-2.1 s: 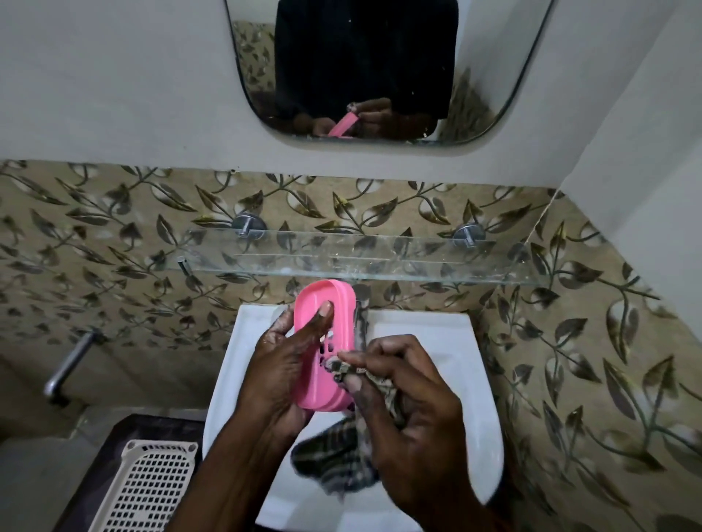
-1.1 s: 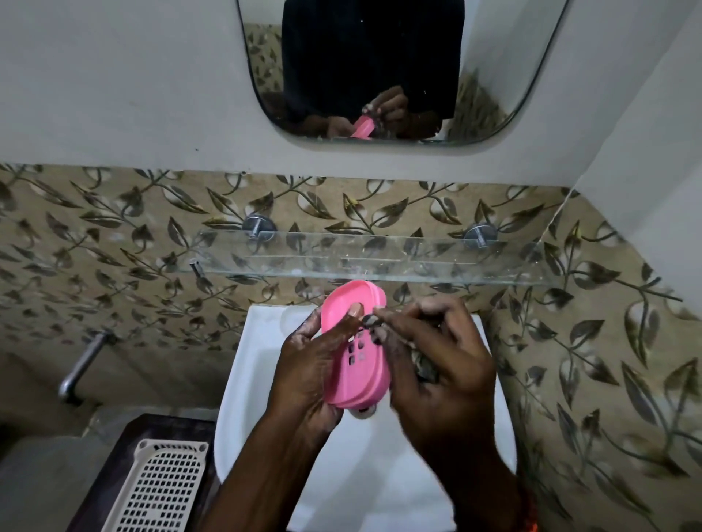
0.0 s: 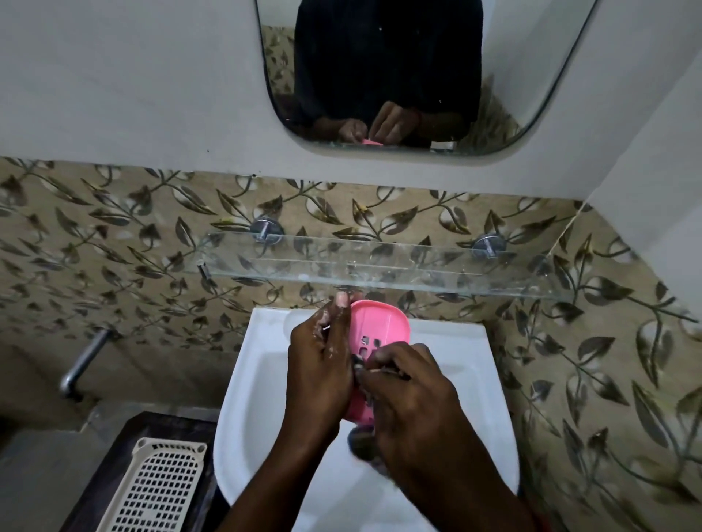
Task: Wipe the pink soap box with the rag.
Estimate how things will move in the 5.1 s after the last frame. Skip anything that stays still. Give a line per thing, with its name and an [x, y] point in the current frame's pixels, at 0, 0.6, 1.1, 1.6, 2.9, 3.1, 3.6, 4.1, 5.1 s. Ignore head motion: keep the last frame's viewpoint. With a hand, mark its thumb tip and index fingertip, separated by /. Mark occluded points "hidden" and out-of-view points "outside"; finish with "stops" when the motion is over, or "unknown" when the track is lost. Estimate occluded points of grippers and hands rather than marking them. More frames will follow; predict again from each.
pink soap box: [375, 353] [373, 376] [378, 371] [380, 385] [376, 345] [367, 358] [362, 351] [364, 378] [361, 383]
grey striped rag: [369, 433] [391, 407] [400, 415] [418, 368] [377, 391] [407, 453] [368, 398] [413, 404] [395, 356]
left hand: [340, 290]/[366, 306] [355, 302]/[381, 319] [380, 320]/[401, 332] [395, 335]/[423, 349] [350, 291]/[409, 325] [353, 294]/[407, 313] [344, 288]/[387, 304] [372, 305]/[409, 330] [371, 307]/[402, 315]
right hand: [382, 388]/[359, 369] [397, 333]/[380, 322] [412, 356]/[416, 338] [411, 346]/[412, 327] [371, 363]/[362, 346] [379, 335]/[375, 321] [366, 373]/[355, 357] [398, 320]/[387, 307] [383, 317]/[386, 311]

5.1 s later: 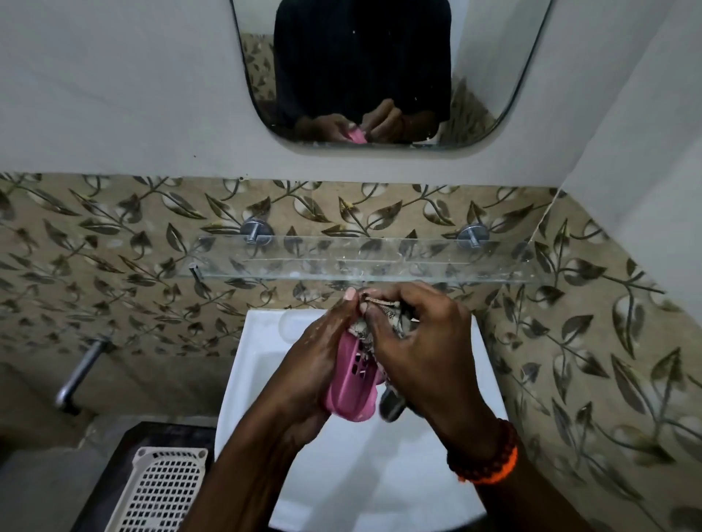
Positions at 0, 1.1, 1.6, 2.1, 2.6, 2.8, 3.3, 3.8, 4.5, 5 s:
pink soap box: [353, 367] [361, 363] [351, 337] [353, 354] [369, 378] [366, 373] [378, 383] [356, 352] [355, 349] [357, 332]
grey striped rag: [384, 340] [396, 332] [378, 402] [384, 377] [403, 347] [404, 360] [402, 341] [410, 446] [399, 431] [378, 388]
left hand: [359, 296]/[389, 302] [354, 304]/[391, 312] [313, 295]/[357, 289] [315, 304]/[362, 304] [352, 315]/[394, 319] [347, 311]/[386, 311] [350, 317]/[394, 326] [321, 299]/[373, 311] [338, 296]/[373, 311] [326, 285]/[379, 305]
right hand: [371, 304]/[373, 298] [395, 311]/[389, 303] [374, 368]/[371, 375] [392, 348]/[386, 349] [400, 325]/[396, 324] [402, 336]/[398, 344] [405, 321]/[399, 315] [392, 340]/[384, 335] [383, 331]/[376, 324] [371, 358]/[363, 350]

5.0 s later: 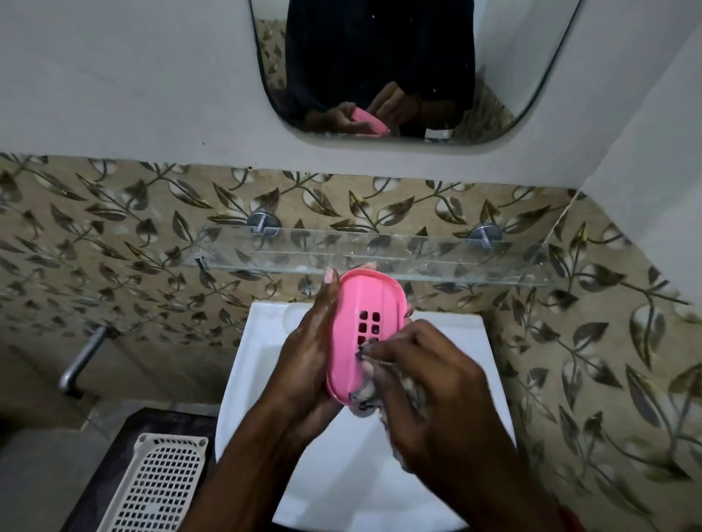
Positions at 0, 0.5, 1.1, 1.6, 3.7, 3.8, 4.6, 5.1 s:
pink soap box: [365, 331] [350, 305] [366, 294] [375, 299] hidden hidden [320, 313] [321, 307]
grey striped rag: [386, 390] [364, 416] [392, 386] [405, 394] [357, 411] [339, 405] [359, 375] [310, 404]
left hand: [336, 281]/[388, 304] [303, 256]/[356, 241] [356, 251]/[381, 222] [359, 259]/[383, 225] unknown
right hand: [380, 359]/[372, 350] [364, 395]/[346, 389] [404, 330]/[400, 319] [379, 366]/[370, 360] [361, 411]/[331, 381] [343, 405]/[326, 383] [376, 383]/[348, 361] [319, 396]/[317, 386]

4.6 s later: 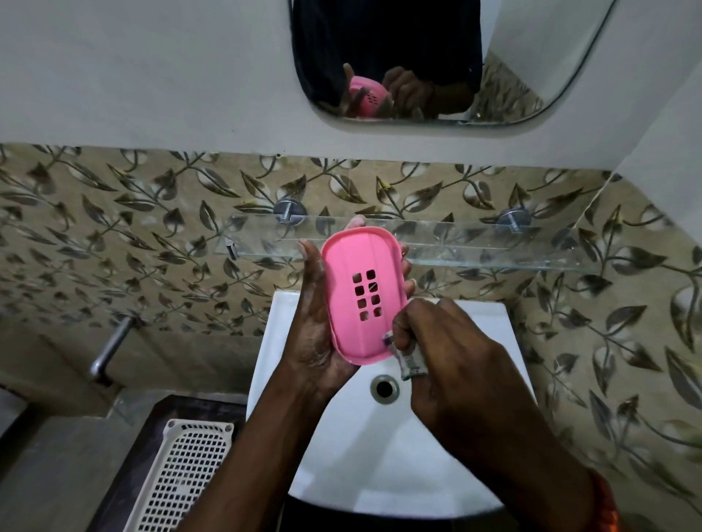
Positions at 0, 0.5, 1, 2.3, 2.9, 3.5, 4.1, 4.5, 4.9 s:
pink soap box: [365, 295] [364, 290] [366, 305] [378, 358] [393, 368] [385, 349] [387, 337] [371, 320] [377, 323]
grey striped rag: [408, 355] [362, 382] [385, 388] [388, 325] [415, 330] [421, 331] [403, 437] [394, 406] [369, 401]
left hand: [336, 255]/[399, 255] [335, 270]/[377, 264] [343, 266]/[401, 279] [366, 292]/[420, 313] [376, 299]/[432, 319] [375, 303]/[411, 308] [377, 281]/[427, 315] [336, 260]/[401, 283] unknown
right hand: [423, 363]/[399, 340] [366, 376]/[373, 364] [390, 388]/[374, 371] [400, 336]/[392, 317] [423, 334]/[422, 315] [415, 338]/[423, 320] [402, 370]/[392, 365] [401, 397]/[406, 392] [372, 391]/[378, 382]

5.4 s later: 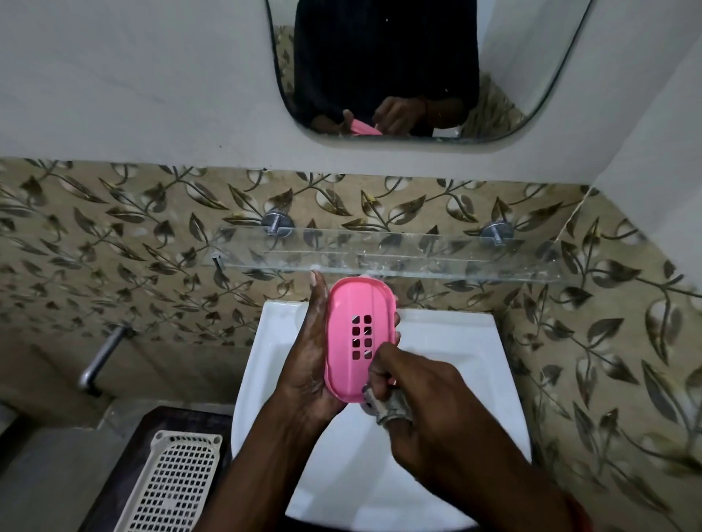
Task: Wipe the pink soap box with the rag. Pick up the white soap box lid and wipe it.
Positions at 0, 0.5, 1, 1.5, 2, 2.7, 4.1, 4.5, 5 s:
pink soap box: [361, 338] [354, 350] [370, 365] [371, 357] [371, 375] [277, 412] [259, 414] [270, 420] [273, 419]
grey striped rag: [386, 408] [401, 423] [401, 389] [361, 373] [393, 347] [333, 386] [348, 410] [404, 438] [434, 367]
white soap box lid: [314, 317] [314, 317] [314, 317] [314, 317] [314, 317] [314, 317] [329, 338] [382, 353] [415, 330]
left hand: [320, 285]/[389, 312] [332, 293]/[379, 315] [374, 309]/[408, 323] [335, 303]/[403, 338] [337, 311]/[385, 326] [245, 350]/[311, 370] [236, 362]/[286, 379] [244, 366]/[304, 382] [249, 358]/[311, 377]
right hand: [391, 399]/[380, 391] [410, 340]/[429, 337] [406, 365]/[437, 309] [387, 394]/[358, 373] [407, 386]/[388, 350] [344, 380]/[336, 359] [351, 354]/[352, 370] [418, 368]/[414, 392] [455, 346]/[456, 363]

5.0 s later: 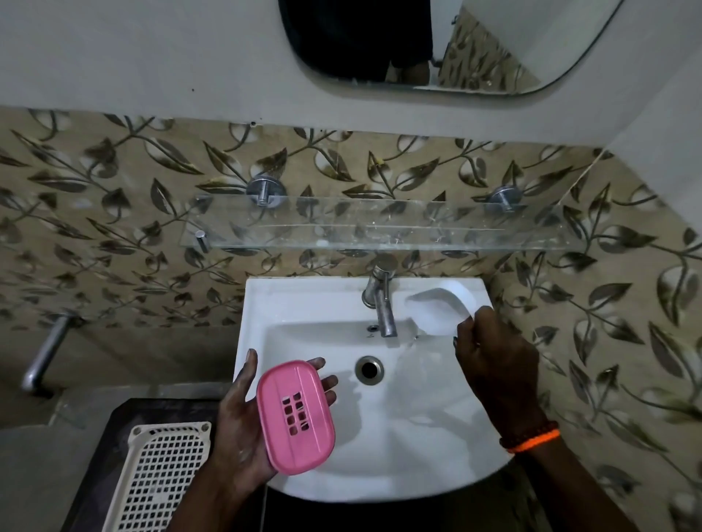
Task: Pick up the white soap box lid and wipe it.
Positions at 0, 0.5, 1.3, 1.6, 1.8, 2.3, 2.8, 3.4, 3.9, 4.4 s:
pink soap box: [295, 417] [301, 419] [352, 381] [341, 394] [353, 414] [349, 408] [357, 419] [355, 406] [366, 413] [373, 417]
grey striped rag: [456, 343] [441, 371] [408, 430] [443, 424] [434, 352] [359, 371] [396, 305] [383, 383] [383, 365] [425, 315]
white soap box lid: [441, 308] [439, 310] [367, 316] [349, 323] [367, 340] [372, 320] [381, 339] [389, 306] [385, 314] [391, 338]
left hand: [262, 355]/[325, 364] [265, 357]/[330, 366] [379, 357]/[371, 318] [349, 341]/[364, 328] [352, 333]/[391, 352] [335, 309]/[386, 336] [369, 359]/[402, 357] [377, 346]/[395, 340] [372, 332]/[403, 353] [388, 355]/[403, 354]
right hand: [477, 321]/[481, 339] [480, 318]/[482, 341] [396, 356]/[401, 375] [422, 336]/[407, 366] [440, 313]/[438, 285] [372, 381]/[351, 377] [405, 314]/[388, 290] [380, 333]/[372, 316] [372, 329]/[369, 317] [427, 310]/[422, 299]

